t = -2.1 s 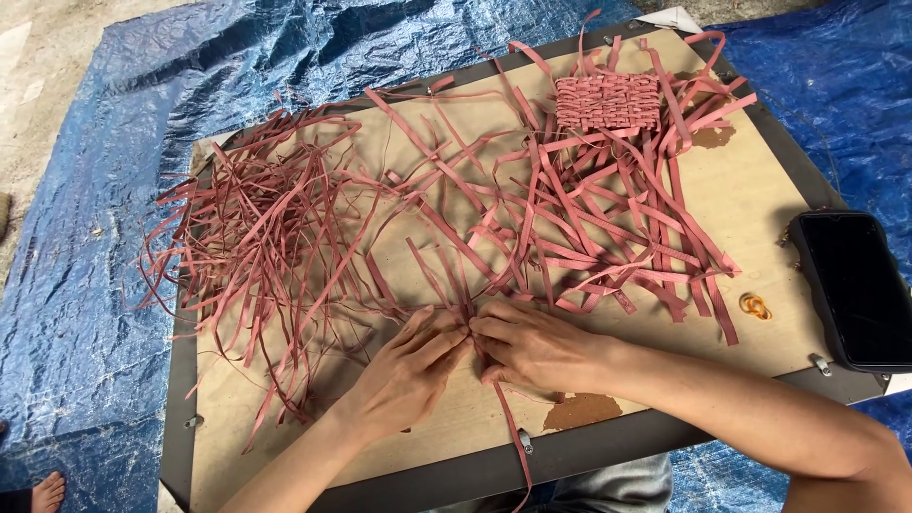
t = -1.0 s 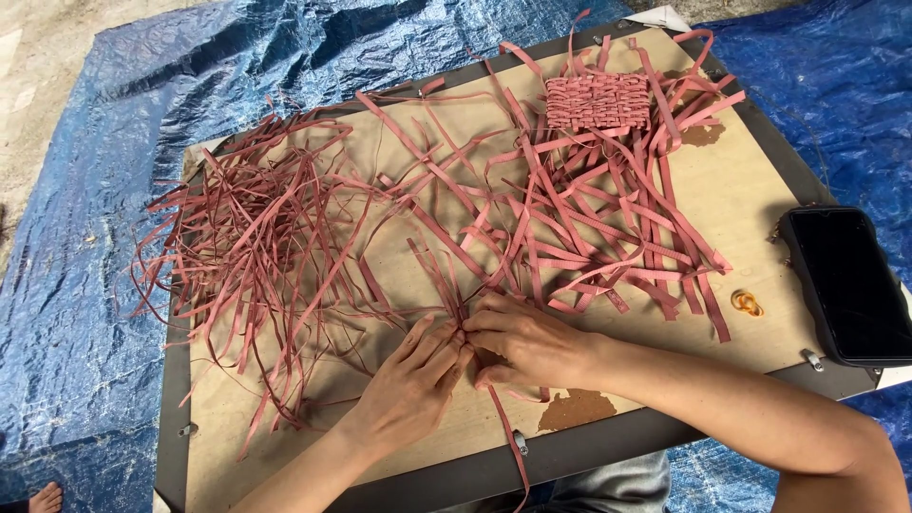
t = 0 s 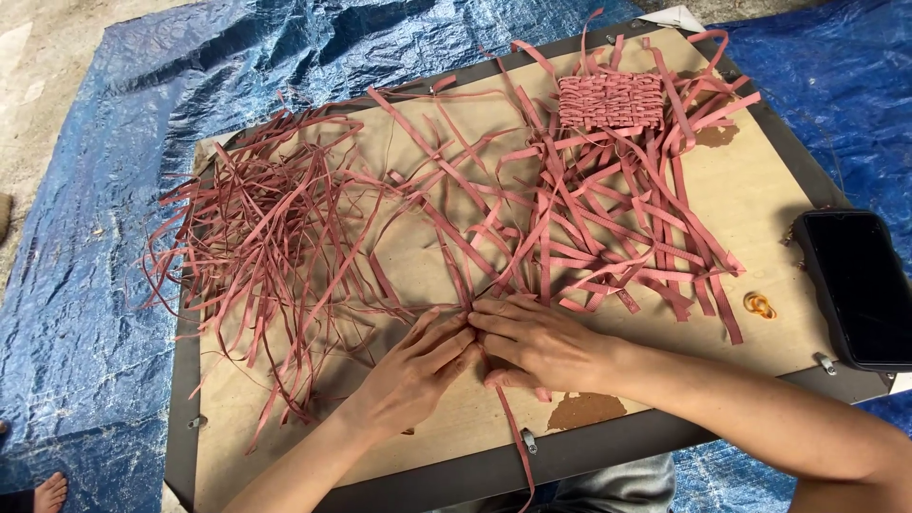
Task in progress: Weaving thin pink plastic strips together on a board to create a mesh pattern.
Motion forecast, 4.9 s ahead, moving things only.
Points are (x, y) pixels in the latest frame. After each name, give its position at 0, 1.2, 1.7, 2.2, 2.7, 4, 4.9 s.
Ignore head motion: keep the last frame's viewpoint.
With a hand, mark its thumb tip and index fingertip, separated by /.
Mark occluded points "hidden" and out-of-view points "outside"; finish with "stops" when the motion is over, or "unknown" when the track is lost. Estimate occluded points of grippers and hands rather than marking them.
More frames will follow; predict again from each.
left hand: (461, 370)/(477, 342) (477, 382)/(486, 342) (476, 376)/(479, 333) (478, 378)/(481, 341) (474, 376)/(480, 342) (473, 421)/(477, 388) (478, 376)/(481, 344)
right hand: (494, 382)/(487, 345) (501, 393)/(489, 344) (501, 365)/(480, 324) (492, 282)/(488, 283) (557, 188)/(547, 179) (502, 267)/(489, 266) (499, 316)/(485, 317)

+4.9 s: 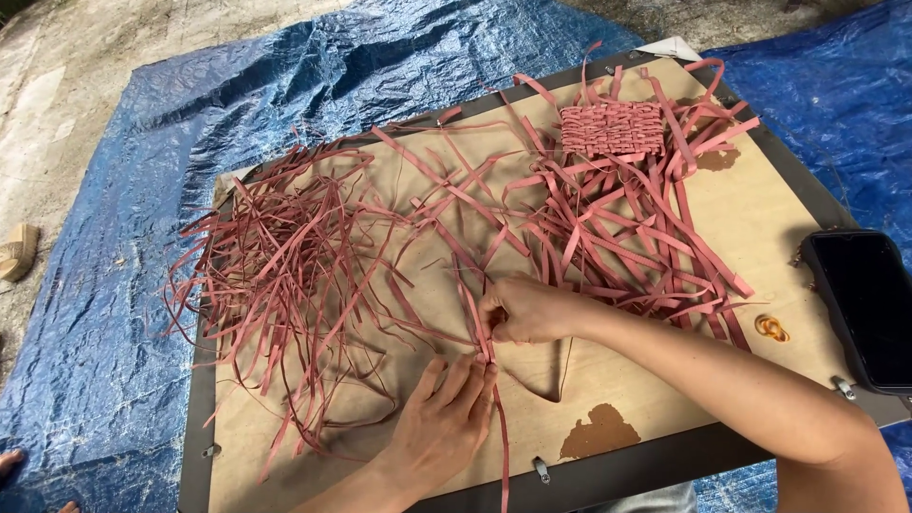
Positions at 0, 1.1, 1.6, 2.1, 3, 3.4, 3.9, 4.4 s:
pile of wide pink strips: (631, 231) (631, 231) (631, 231) (631, 231) (631, 227) (650, 205) (649, 219) (649, 219)
right hand: (505, 336)/(491, 337) (510, 357)/(514, 361) (508, 362)/(512, 361) (525, 384)/(523, 353) (521, 313)/(520, 295) (591, 273)/(585, 252) (485, 287)/(470, 276) (412, 251)/(419, 252)

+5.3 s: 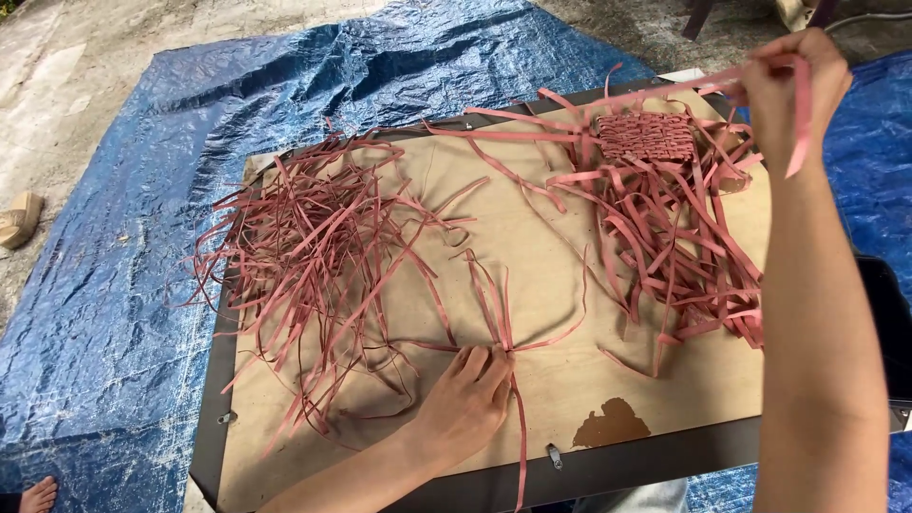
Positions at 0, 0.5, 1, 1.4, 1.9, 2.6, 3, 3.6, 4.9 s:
long wide pink strip: (720, 78) (697, 154) (678, 167) stops
thin pink strip: hidden hidden hidden hidden (373, 245) (347, 236) (455, 271) (483, 275) (484, 305)
right hand: (754, 62)/(760, 61) (794, 228)/(714, 189) (653, 236)/(662, 230) (518, 229)/(504, 199) (385, 257)/(392, 255) (367, 234)/(368, 232) (492, 285)/(467, 285) (502, 293)/(483, 297) (502, 300)/(475, 288)

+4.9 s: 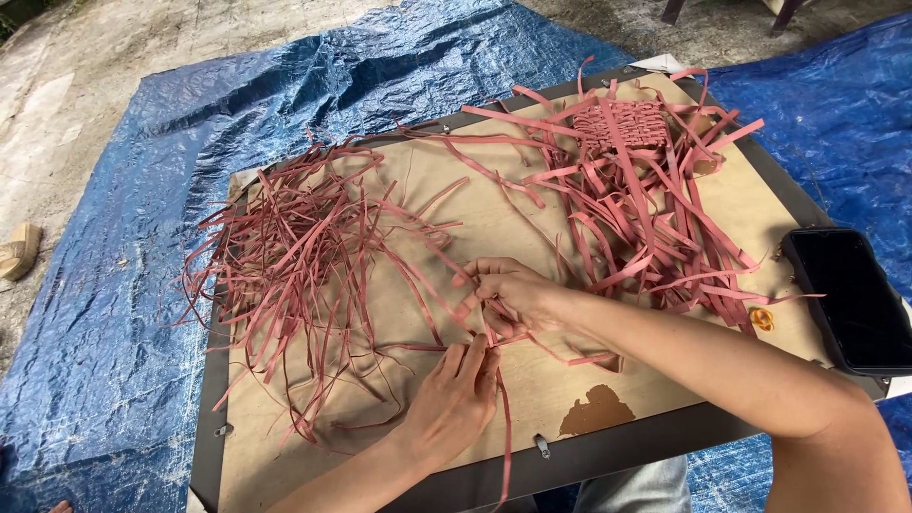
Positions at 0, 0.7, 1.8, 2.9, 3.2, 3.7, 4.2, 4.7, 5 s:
thin pink strip: (467, 304) (473, 326) (480, 316) (478, 309) (486, 300) (479, 297) (482, 321) (478, 333) (441, 338)
right hand: (484, 298)/(459, 287) (525, 307)/(479, 328) (498, 301)/(498, 297) (481, 300)/(483, 297) (514, 306)/(512, 302) (491, 303)/(481, 295) (510, 304)/(488, 306) (519, 320)/(500, 328) (517, 335)/(498, 338)

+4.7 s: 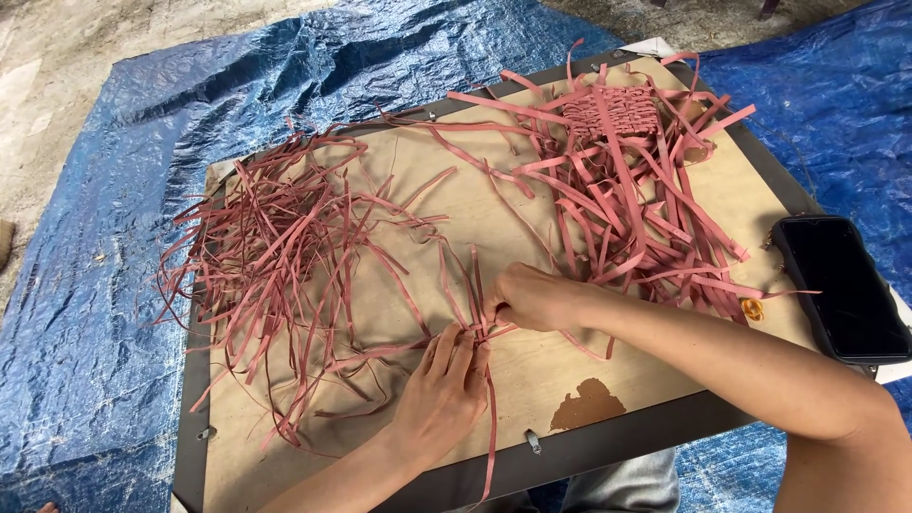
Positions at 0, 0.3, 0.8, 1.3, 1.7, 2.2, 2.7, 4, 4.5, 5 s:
small unfinished weave of thin pink strips: (480, 333) (480, 335) (480, 332) (483, 340) (491, 375) (485, 358) (477, 331) (490, 377) (481, 335) (480, 340)
thin pink strip: (470, 326) (433, 332) (416, 340) (409, 340) (403, 340) (396, 340) (412, 345) hidden hidden hidden
thin pink strip: hidden hidden hidden hidden (310, 320) (267, 302) (402, 305) (379, 357) (407, 355) (405, 363)
left hand: (481, 378)/(481, 342) (481, 378)/(481, 341) (477, 372)/(478, 339) (470, 377)/(476, 342) (466, 385)/(474, 366) (476, 374)/(476, 351) (473, 375)/(476, 341) (463, 380)/(469, 360) (478, 378)/(479, 342) (477, 372)/(480, 339)
right hand: (511, 313)/(492, 321) (509, 327)/(490, 331) (409, 293)/(414, 295) (383, 356)/(383, 350) (339, 332)/(344, 333) (286, 311)/(280, 317) (423, 273)/(425, 273) (431, 352)/(370, 369) (431, 369)/(423, 363) (417, 359)/(417, 368)

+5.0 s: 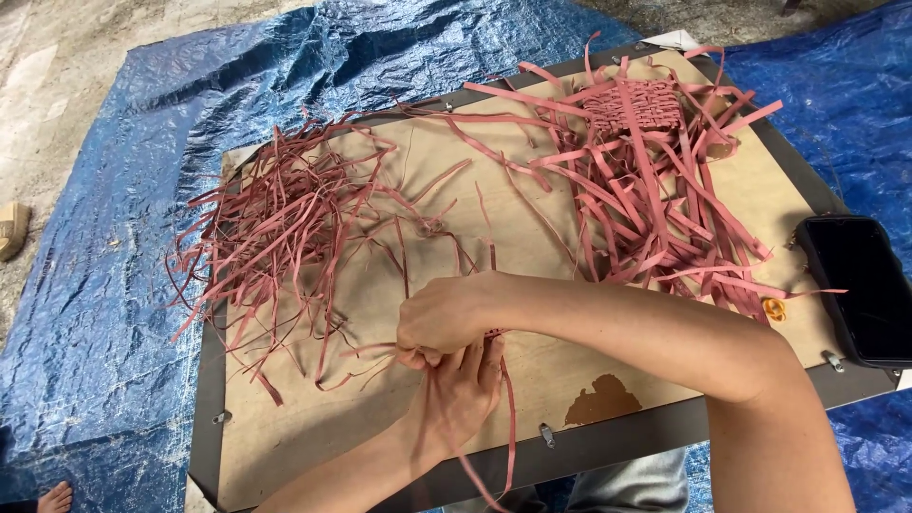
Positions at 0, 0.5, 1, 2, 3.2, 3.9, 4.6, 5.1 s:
small unfinished weave of thin pink strips: (496, 335) (508, 372) (495, 328) stops
thin pink strip: (420, 356) (270, 210) (448, 302) (504, 317) hidden (479, 312) (419, 322) (437, 324)
right hand: (432, 353)/(432, 362) (304, 221)/(299, 218) (472, 298)/(472, 299) (525, 324)/(509, 320) (480, 279)/(489, 271) (494, 307)/(467, 327) (425, 316)/(406, 310) (515, 308)/(515, 312)

